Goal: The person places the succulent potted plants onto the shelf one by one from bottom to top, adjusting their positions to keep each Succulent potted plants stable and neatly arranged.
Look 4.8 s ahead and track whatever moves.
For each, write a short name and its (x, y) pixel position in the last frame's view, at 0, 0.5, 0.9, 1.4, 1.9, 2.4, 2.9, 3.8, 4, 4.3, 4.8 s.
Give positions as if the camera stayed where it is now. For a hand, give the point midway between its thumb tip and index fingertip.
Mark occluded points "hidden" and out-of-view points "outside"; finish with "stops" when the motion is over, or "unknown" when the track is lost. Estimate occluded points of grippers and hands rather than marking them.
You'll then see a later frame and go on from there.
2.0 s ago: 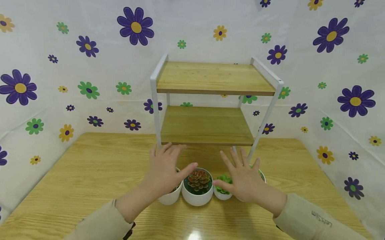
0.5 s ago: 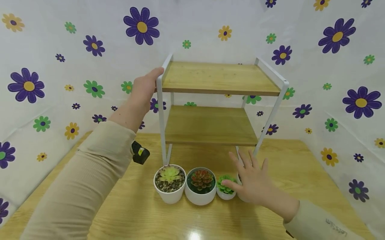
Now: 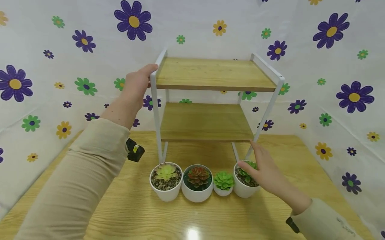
green succulent in tall white pot: (247, 180) (247, 180) (247, 180) (248, 180) (248, 179) (250, 179) (258, 171) (223, 125) (214, 118) (200, 112) (188, 111)
right hand: (235, 148) (248, 159) (246, 168) (245, 172) (242, 172) (243, 172) (250, 164) (220, 118) (210, 112) (197, 106) (186, 104)

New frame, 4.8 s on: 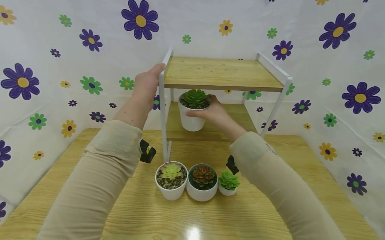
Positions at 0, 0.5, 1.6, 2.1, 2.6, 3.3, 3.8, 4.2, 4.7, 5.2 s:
green succulent in small round white pot: (228, 183) (228, 183) (228, 183) (228, 183) (228, 183) (228, 183) (229, 183) (230, 182) (241, 175) (244, 168)
right hand: (191, 104) (189, 106) (197, 117) (214, 136) (227, 163) (227, 179) (221, 180) (222, 179) (232, 174) (235, 167)

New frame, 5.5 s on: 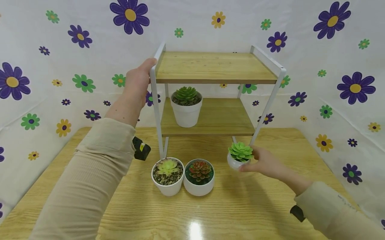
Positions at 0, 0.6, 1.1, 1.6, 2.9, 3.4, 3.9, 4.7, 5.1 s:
green succulent in small round white pot: (239, 156) (236, 128) (230, 113) stops
right hand: (231, 156) (227, 131) (221, 118) (220, 115) (225, 123) (224, 140) (221, 153) (212, 164) (208, 166)

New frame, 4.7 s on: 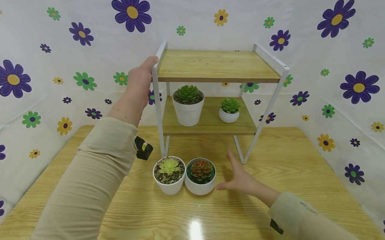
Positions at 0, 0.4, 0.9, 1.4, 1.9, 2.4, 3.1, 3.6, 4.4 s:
reddish succulent in wide white pot: (200, 176) (200, 176) (200, 176) (201, 176) (205, 172) (217, 151) (220, 99) (209, 54) (194, 49)
right hand: (214, 164) (209, 166) (201, 168) (198, 171) (202, 166) (213, 146) (218, 95) (207, 55) (192, 48)

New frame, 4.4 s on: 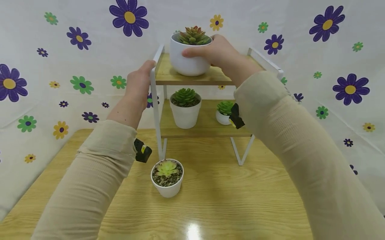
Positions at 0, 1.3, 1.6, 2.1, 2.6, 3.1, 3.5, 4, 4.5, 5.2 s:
right hand: (189, 52) (213, 44) (223, 58) (225, 97) (215, 130) (195, 158) (185, 166) (176, 169) (167, 172) (170, 170)

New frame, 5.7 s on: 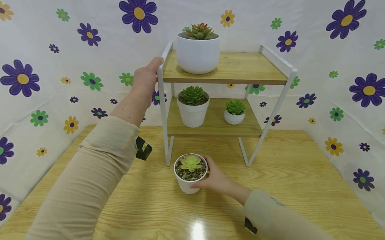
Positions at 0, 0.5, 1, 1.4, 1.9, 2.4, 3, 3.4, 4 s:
yellow-green succulent in tall white pot: (191, 173) (212, 164) (237, 151) (261, 120) (291, 60) (278, 35) (259, 44) (256, 46) (254, 46)
right hand: (188, 166) (208, 158) (232, 144) (257, 112) (283, 59) (268, 32) (251, 40) (245, 43) (243, 42)

